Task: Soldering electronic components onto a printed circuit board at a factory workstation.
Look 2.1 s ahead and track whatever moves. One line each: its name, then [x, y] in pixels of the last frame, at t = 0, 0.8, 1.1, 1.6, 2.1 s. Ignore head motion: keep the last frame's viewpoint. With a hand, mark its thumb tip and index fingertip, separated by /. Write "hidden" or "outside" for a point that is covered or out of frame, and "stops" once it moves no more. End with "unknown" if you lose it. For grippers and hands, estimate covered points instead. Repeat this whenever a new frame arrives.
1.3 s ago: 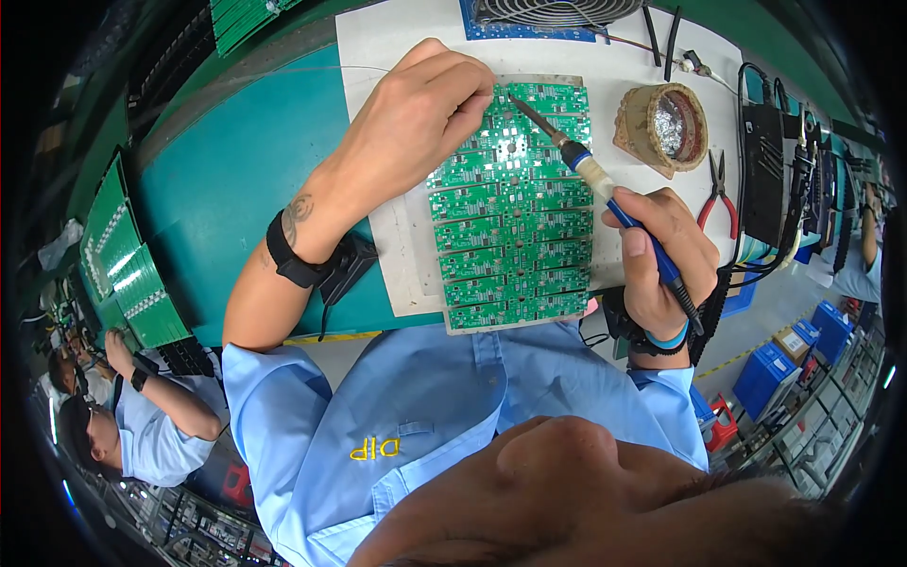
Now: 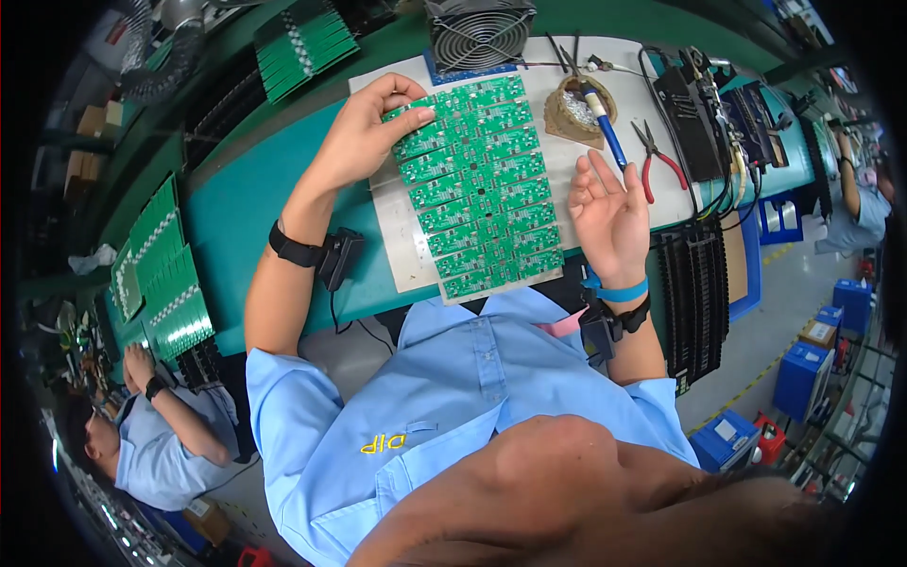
green circuit board panel: [479, 189] [466, 250] [473, 266] [468, 277] [465, 263]
left hand: [431, 115]/[425, 105] [354, 204]/[355, 200] [347, 221]/[348, 220] [341, 231]/[343, 230] [347, 232]/[343, 218]
right hand: [633, 171]/[593, 150] [598, 258]/[600, 256] [588, 272]/[592, 272] [582, 277]/[586, 278] [585, 269]/[589, 267]

